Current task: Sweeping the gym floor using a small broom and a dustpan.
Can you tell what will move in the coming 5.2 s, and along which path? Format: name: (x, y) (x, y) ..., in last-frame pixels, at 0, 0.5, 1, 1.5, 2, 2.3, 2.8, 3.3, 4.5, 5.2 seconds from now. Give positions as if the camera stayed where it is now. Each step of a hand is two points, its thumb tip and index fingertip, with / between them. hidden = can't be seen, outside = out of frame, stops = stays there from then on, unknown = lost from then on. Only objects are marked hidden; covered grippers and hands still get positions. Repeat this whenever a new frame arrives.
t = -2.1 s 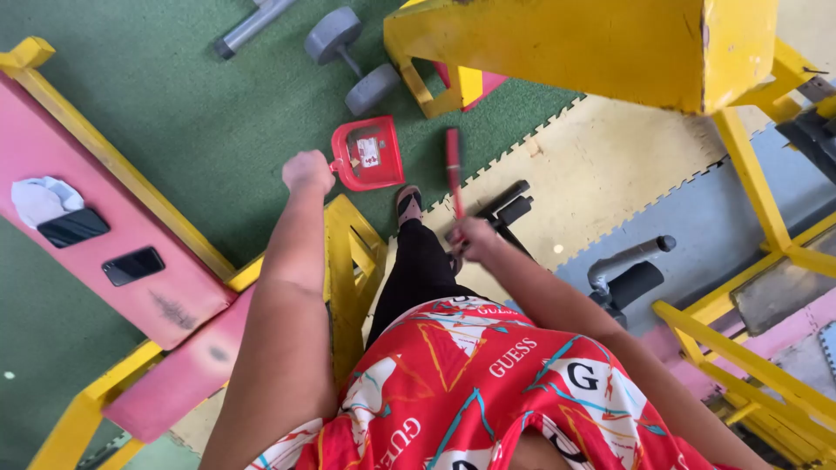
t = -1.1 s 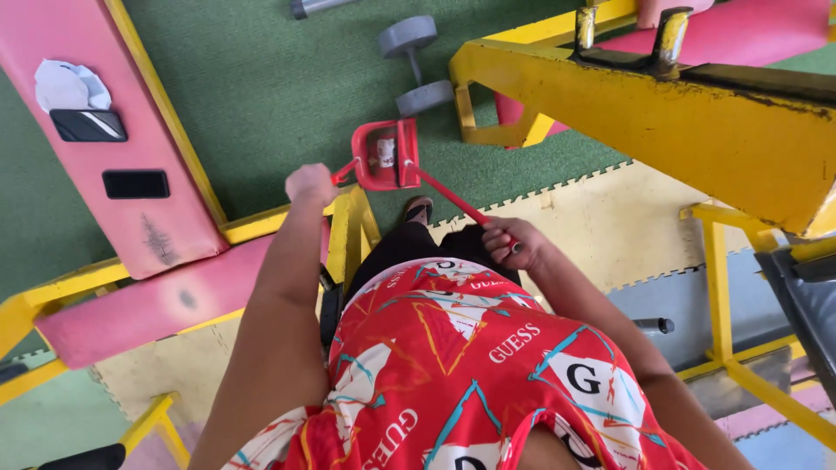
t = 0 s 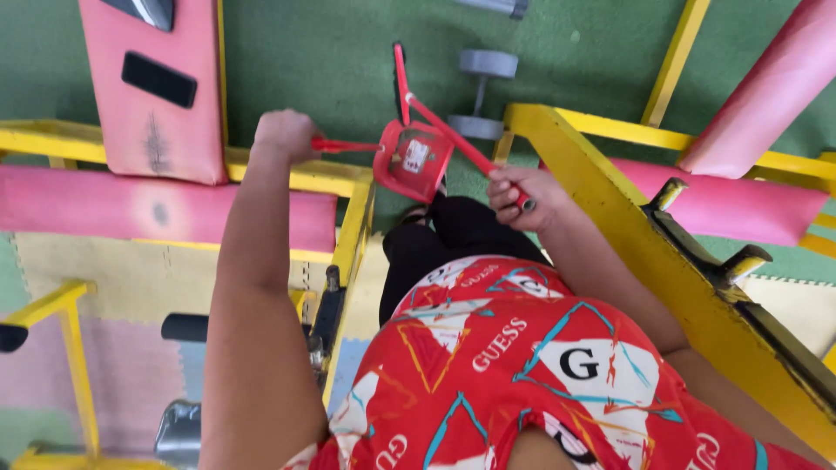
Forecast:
red long-handled dustpan: (411, 159) (399, 116) (334, 62) (282, 77) (273, 72) (263, 72) (271, 37) outside outside outside
small red broom: (444, 129) (461, 77) (433, 70) (351, 102) (403, 58) (306, 94) outside outside outside outside
left hand: (315, 156)/(320, 142) (325, 91)/(321, 80) (255, 121)/(250, 105) (255, 118)/(237, 118) (251, 121)/(240, 122) (242, 129)/(231, 130) (236, 123)/(230, 123) (233, 33)/(223, 33) outside outside
right hand: (495, 173)/(502, 169) (525, 132)/(525, 126) (469, 123)/(475, 117) (383, 150)/(386, 147) (397, 122)/(401, 114) (366, 137)/(363, 121) (404, 59)/(410, 29) outside outside outside

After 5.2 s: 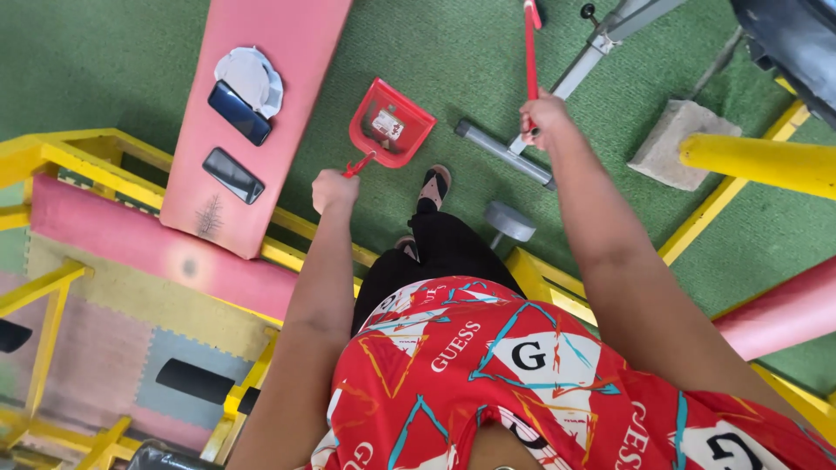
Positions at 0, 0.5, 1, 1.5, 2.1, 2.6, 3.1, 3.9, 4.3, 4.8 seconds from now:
red long-handled dustpan: (389, 125) (389, 126) (382, 127) (368, 104) (354, 95) (379, 24) (401, 1) outside (411, 0) outside
small red broom: (530, 59) (454, 143) (460, 104) (467, 109) (388, 143) (512, 60) (433, 70) (451, 59) (545, 6) (471, 41)
left hand: (355, 179)/(345, 176) (355, 174)/(344, 173) (354, 179)/(345, 178) (325, 162)/(318, 155) (312, 116)/(301, 113) (326, 68)/(322, 63) (346, 41)/(344, 36) (351, 36)/(346, 32) (351, 40)/(347, 34) (363, 12)/(366, 7)
right hand: (519, 112)/(525, 96) (507, 190)/(501, 168) (458, 177)/(467, 149) (490, 186)/(491, 161) (401, 218)/(411, 186) (499, 126)/(512, 101) (446, 146)/(456, 123) (470, 143)/(473, 120) (513, 93)/(530, 71) (492, 147)/(498, 123)

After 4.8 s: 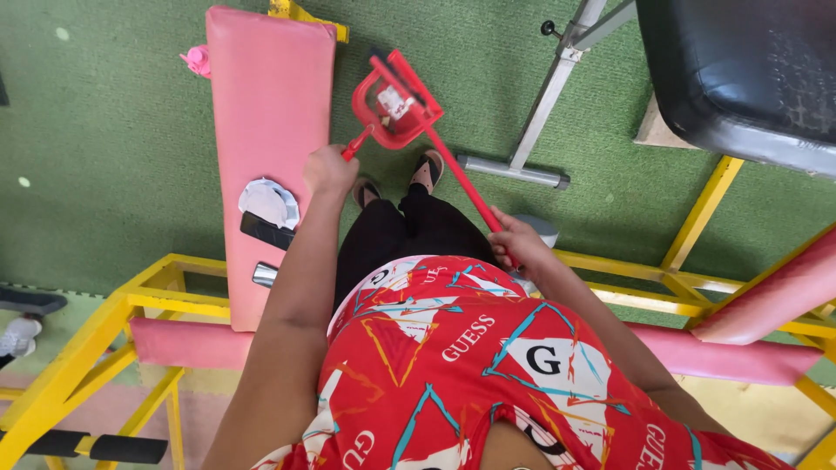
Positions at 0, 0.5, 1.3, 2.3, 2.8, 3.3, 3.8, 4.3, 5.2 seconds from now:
red long-handled dustpan: (393, 103) (418, 8) outside outside outside outside outside outside outside
small red broom: (444, 151) (492, 130) (436, 29) outside outside outside outside outside outside
left hand: (348, 160)/(349, 151) (369, 57)/(362, 52) outside outside outside outside outside outside outside
right hand: (490, 239)/(489, 208) (490, 206)/(488, 200) (433, 118)/(436, 108) outside outside outside outside (463, 7)/outside (429, 59)/(440, 50)

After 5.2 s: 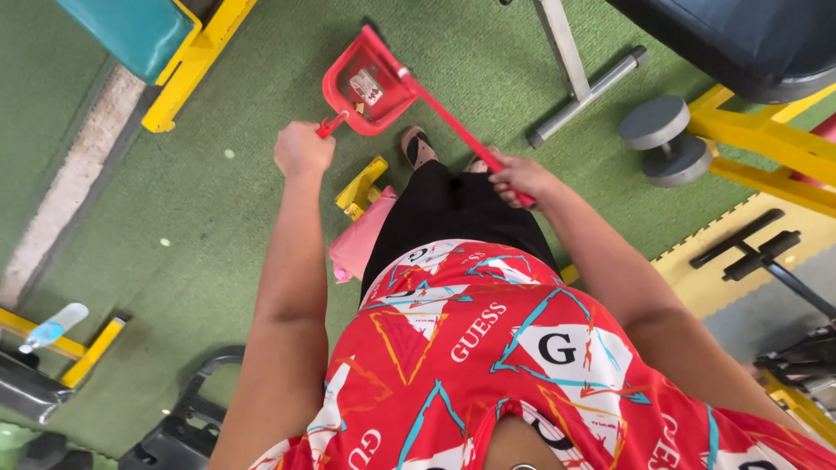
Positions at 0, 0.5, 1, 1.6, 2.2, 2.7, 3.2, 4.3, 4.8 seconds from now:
red long-handled dustpan: (367, 86) (405, 82) (420, 82) (443, 81) (460, 92) (523, 121) (540, 155) (510, 85) (500, 70)
small red broom: (438, 108) (471, 113) (527, 132) (484, 133) (497, 145) (614, 242) (564, 237) (553, 255) (509, 167)
left hand: (326, 139)/(319, 128) (366, 128)/(360, 120) (363, 132)/(359, 118) (382, 116)/(379, 108) (405, 124)/(401, 115) (445, 138)/(446, 122) (481, 169)/(479, 159) (448, 75)/(453, 64) (438, 59)/(440, 51)
right hand: (491, 181)/(484, 157) (464, 183)/(478, 165) (533, 205)/(540, 180) (510, 213)/(510, 188) (500, 212)/(504, 201) (593, 299)/(597, 291) (531, 264)/(536, 268) (540, 255)/(543, 261) (482, 243)/(488, 227)

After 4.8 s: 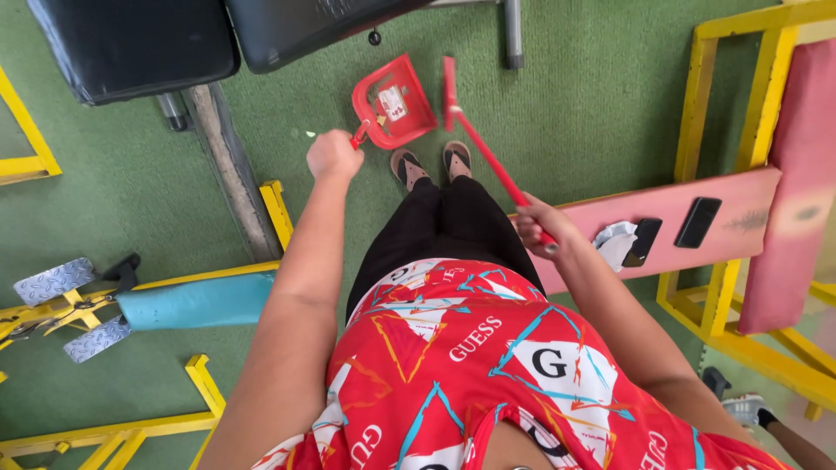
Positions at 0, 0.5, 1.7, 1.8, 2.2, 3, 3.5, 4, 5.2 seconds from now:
red long-handled dustpan: (393, 103) (395, 107) (708, 13) (706, 11) (709, 9) outside outside outside outside
small red broom: (477, 140) (502, 149) outside (756, 26) (771, 30) (735, 34) outside outside outside
left hand: (356, 152)/(352, 145) (353, 163)/(347, 159) (660, 75)/(649, 73) (674, 65)/(659, 64) (693, 51)/(676, 48) (673, 58)/(665, 50) outside outside outside
right hand: (520, 209)/(516, 189) (482, 174)/(489, 177) (773, 74)/(778, 62) (732, 101)/(729, 91) (814, 133)/(800, 105) (774, 144)/(772, 104) outside outside outside

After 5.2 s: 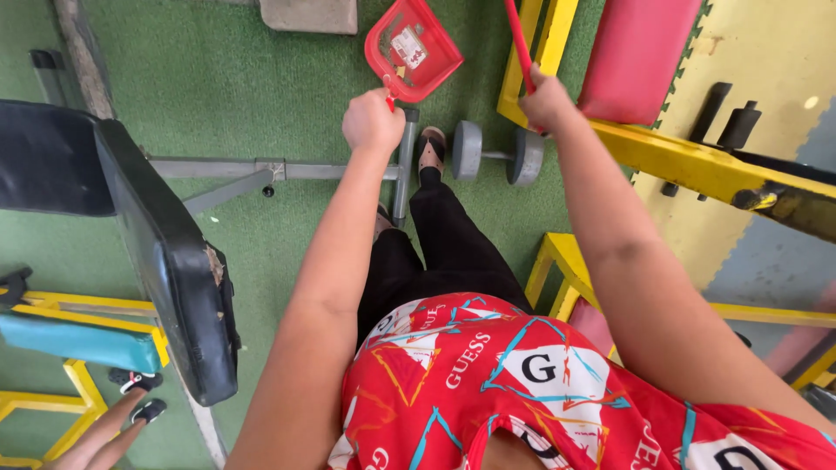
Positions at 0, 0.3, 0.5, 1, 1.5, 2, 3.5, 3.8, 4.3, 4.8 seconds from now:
red long-handled dustpan: (410, 50) (406, 45) (402, 45) (398, 48) (395, 47) (391, 54) (327, 123) (328, 128) (322, 137) (317, 139)
small red broom: (519, 39) (477, 100) (508, 57) (471, 96) (496, 59) (478, 67) (398, 152) (489, 43) (375, 173) (407, 124)
left hand: (394, 110)/(392, 97) (389, 95)/(386, 87) (391, 99)/(388, 95) (388, 101)/(383, 92) (388, 102)/(385, 97) (389, 105)/(386, 99) (291, 184)/(278, 168) (286, 195)/(276, 184) (293, 185)/(288, 180) (300, 185)/(295, 179)
right hand: (524, 105)/(533, 64) (521, 188)/(521, 151) (545, 163)/(548, 118) (518, 197)/(518, 159) (522, 148)/(527, 112) (479, 152)/(486, 129) (471, 208)/(462, 172) (498, 111)/(502, 88) (439, 234)/(431, 203) (413, 198)/(415, 187)

